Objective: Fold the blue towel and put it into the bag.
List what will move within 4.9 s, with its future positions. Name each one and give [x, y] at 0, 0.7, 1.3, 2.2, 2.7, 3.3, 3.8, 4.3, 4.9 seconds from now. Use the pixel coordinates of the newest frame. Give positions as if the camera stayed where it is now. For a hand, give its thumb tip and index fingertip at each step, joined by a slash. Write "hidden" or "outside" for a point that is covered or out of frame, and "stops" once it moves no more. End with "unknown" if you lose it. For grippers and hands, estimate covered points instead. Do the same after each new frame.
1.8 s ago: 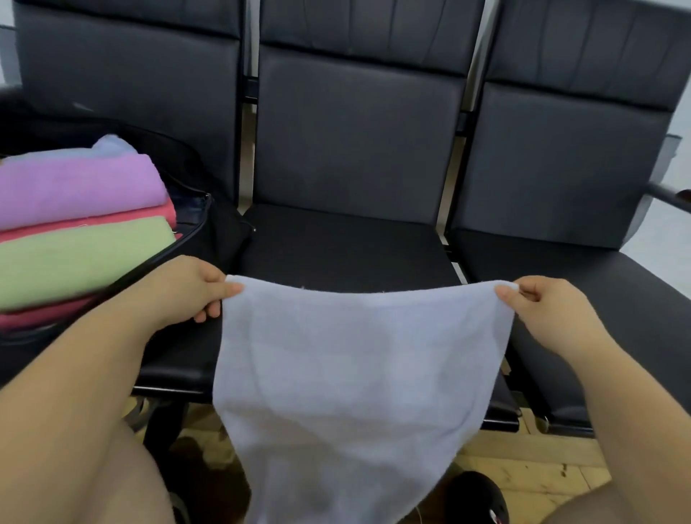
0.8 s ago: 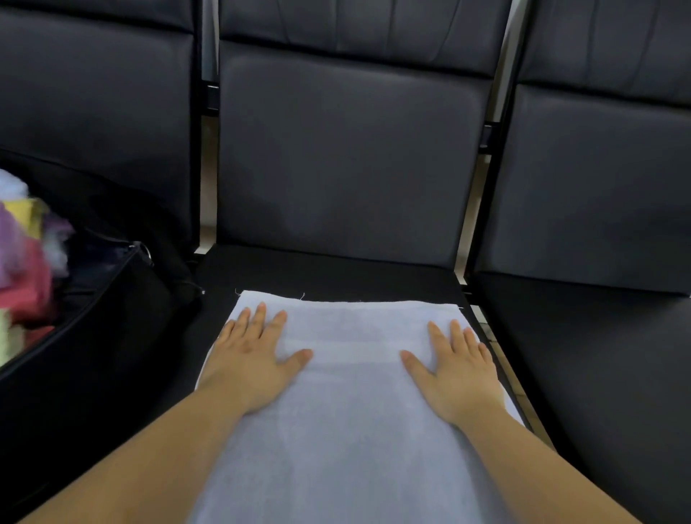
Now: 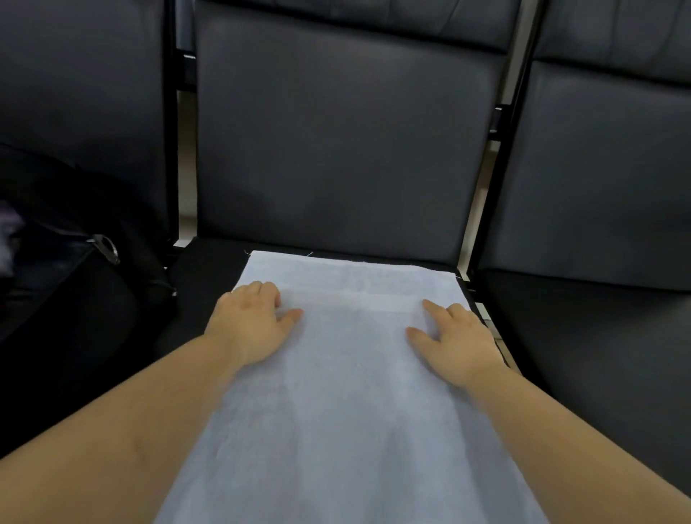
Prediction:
light blue towel: [351, 400] outside outside hidden outside outside [364, 458] [373, 508] outside
left hand: [296, 300]/[278, 301] [196, 488]/[143, 478] [107, 501]/[173, 503] unknown
right hand: [410, 322]/[426, 292] [535, 492]/[571, 482] outside unknown

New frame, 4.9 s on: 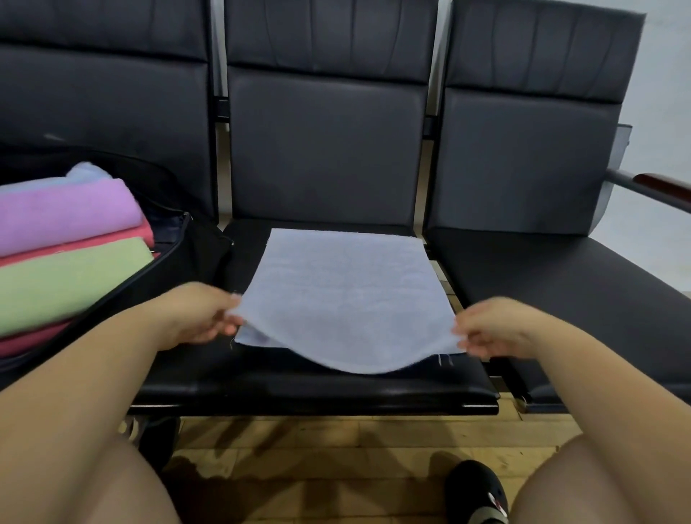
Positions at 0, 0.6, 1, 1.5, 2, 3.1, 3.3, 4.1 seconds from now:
light blue towel: [345, 300] [349, 293] [350, 294] [349, 209] [346, 215] [345, 330] stops
left hand: [238, 301]/[247, 311] [249, 330]/[237, 339] [245, 320]/[241, 336] [162, 74]/[186, 68] [156, 29]/[177, 34] [221, 230]/[231, 224] [231, 216]/[240, 211] [221, 270]/[237, 269]
right hand: [450, 331]/[447, 327] [458, 347]/[461, 345] [459, 336]/[460, 335] [534, 127]/[529, 121] [552, 59]/[552, 42] [452, 235]/[447, 226] [444, 227]/[439, 216] [479, 283]/[462, 278]

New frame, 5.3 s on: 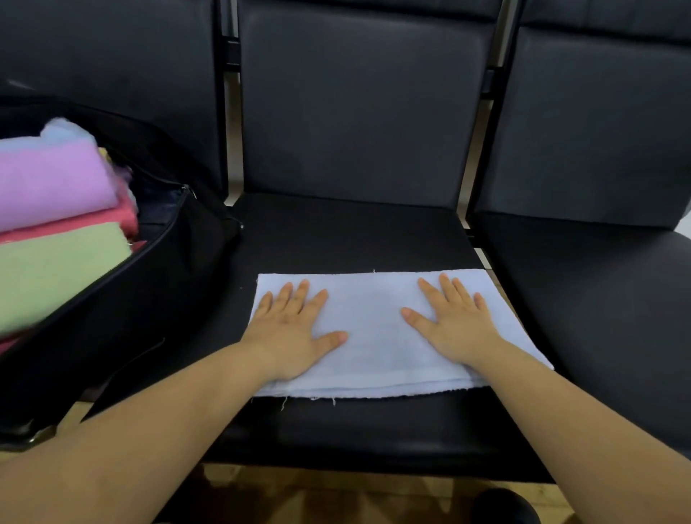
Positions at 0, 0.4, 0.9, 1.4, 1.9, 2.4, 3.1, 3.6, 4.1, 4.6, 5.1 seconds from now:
light blue towel: [383, 333] [393, 322] [377, 334] [367, 369] [402, 378] [433, 334] [438, 355] [428, 354] [406, 339] [402, 345] [398, 378]
left hand: [343, 330]/[325, 283] [285, 358]/[271, 353] [255, 376]/[252, 365] [238, 445]/[238, 395] [288, 316]/[275, 304] [407, 244]/[402, 237] [387, 389]/[383, 358] [362, 349]/[347, 365] [349, 274]/[338, 303] [372, 316]/[351, 317] [392, 324]/[365, 314]
right hand: [405, 308]/[420, 276] [314, 349]/[315, 340] [235, 396]/[259, 364] [240, 414]/[282, 408] [431, 366]/[445, 385] [509, 303]/[519, 314] [458, 382]/[451, 346] [471, 421]/[469, 343] [469, 324]/[469, 315] [460, 313]/[445, 313] [392, 369]/[400, 305]

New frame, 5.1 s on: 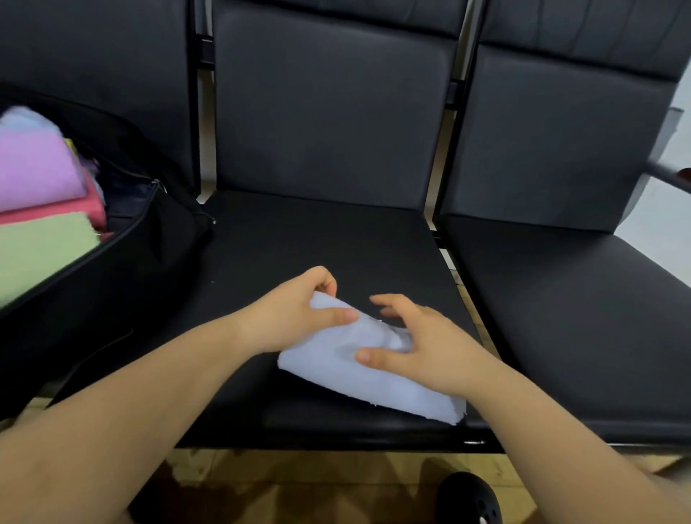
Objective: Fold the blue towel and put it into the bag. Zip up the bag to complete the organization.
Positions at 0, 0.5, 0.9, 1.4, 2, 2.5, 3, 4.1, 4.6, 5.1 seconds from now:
light blue towel: [362, 362] [341, 396] [283, 351] outside outside outside outside outside stops
black duffel bag: [103, 243] [103, 243] [103, 243] [103, 243] [103, 243] [103, 243] [103, 243] outside outside outside
left hand: [357, 312]/[332, 303] [338, 344]/[287, 320] [234, 316]/[144, 283] outside outside outside outside outside outside outside
right hand: [355, 352]/[365, 295] [340, 370]/[384, 381] [306, 345]/[355, 318] [42, 110]/[111, 100] outside outside outside [43, 44]/[62, 67] [35, 44]/[88, 90] outside

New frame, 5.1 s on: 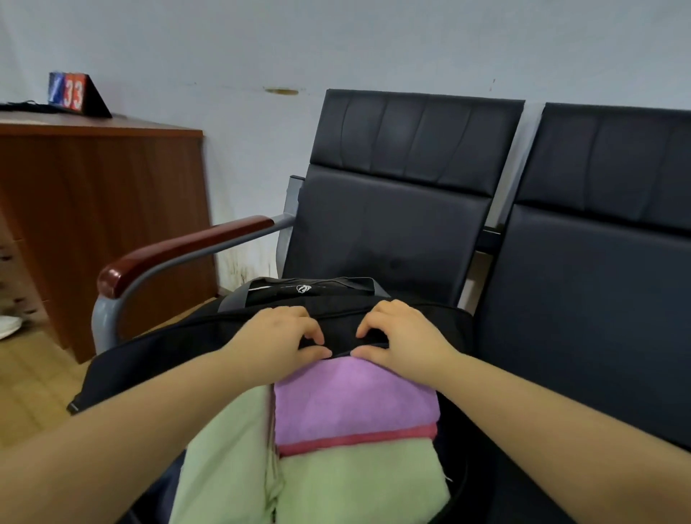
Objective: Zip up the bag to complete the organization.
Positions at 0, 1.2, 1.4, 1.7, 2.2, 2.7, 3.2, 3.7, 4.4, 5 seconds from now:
black duffel bag: [286, 400] [292, 403] [293, 420] [289, 427] [292, 443] [294, 432] [296, 449] [299, 422] [309, 420] [323, 433]
left hand: [333, 346]/[327, 337] [283, 315]/[279, 310] [276, 332]/[275, 327] [278, 437]/[276, 431] outside/[282, 404] outside outside [199, 371]/[189, 377] [178, 429]/[172, 362] [141, 409]/[135, 379]
right hand: [350, 347]/[355, 330] [392, 303]/[397, 303] [411, 326]/[426, 332] [412, 425]/[413, 425] [408, 490]/[386, 399] outside outside [415, 364]/[432, 375] [288, 437]/[298, 362] [278, 424]/[298, 359]

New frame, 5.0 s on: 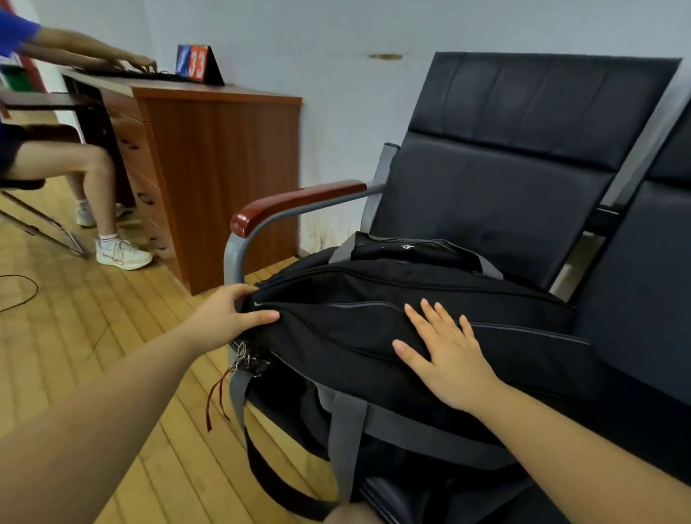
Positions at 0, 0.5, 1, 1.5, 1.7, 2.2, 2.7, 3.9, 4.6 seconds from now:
black duffel bag: [410, 373] [417, 359] [397, 368] [397, 374] [400, 363] [400, 327] [388, 347] [401, 360] [410, 365]
left hand: [288, 314]/[276, 294] [330, 275]/[307, 277] [272, 341]/[259, 308] [227, 313]/[229, 335] [221, 281]/[227, 305] [254, 194]/[254, 228] [279, 258]/[276, 286] [219, 253]/[228, 276] [326, 248]/[326, 242]
right hand: [401, 340]/[405, 300] [304, 294]/[314, 245] [309, 281]/[325, 273] [308, 284]/[325, 277] [298, 287]/[311, 271] [236, 240]/[242, 230] [250, 277]/[257, 285] [362, 279]/[360, 281] [419, 283]/[414, 287]

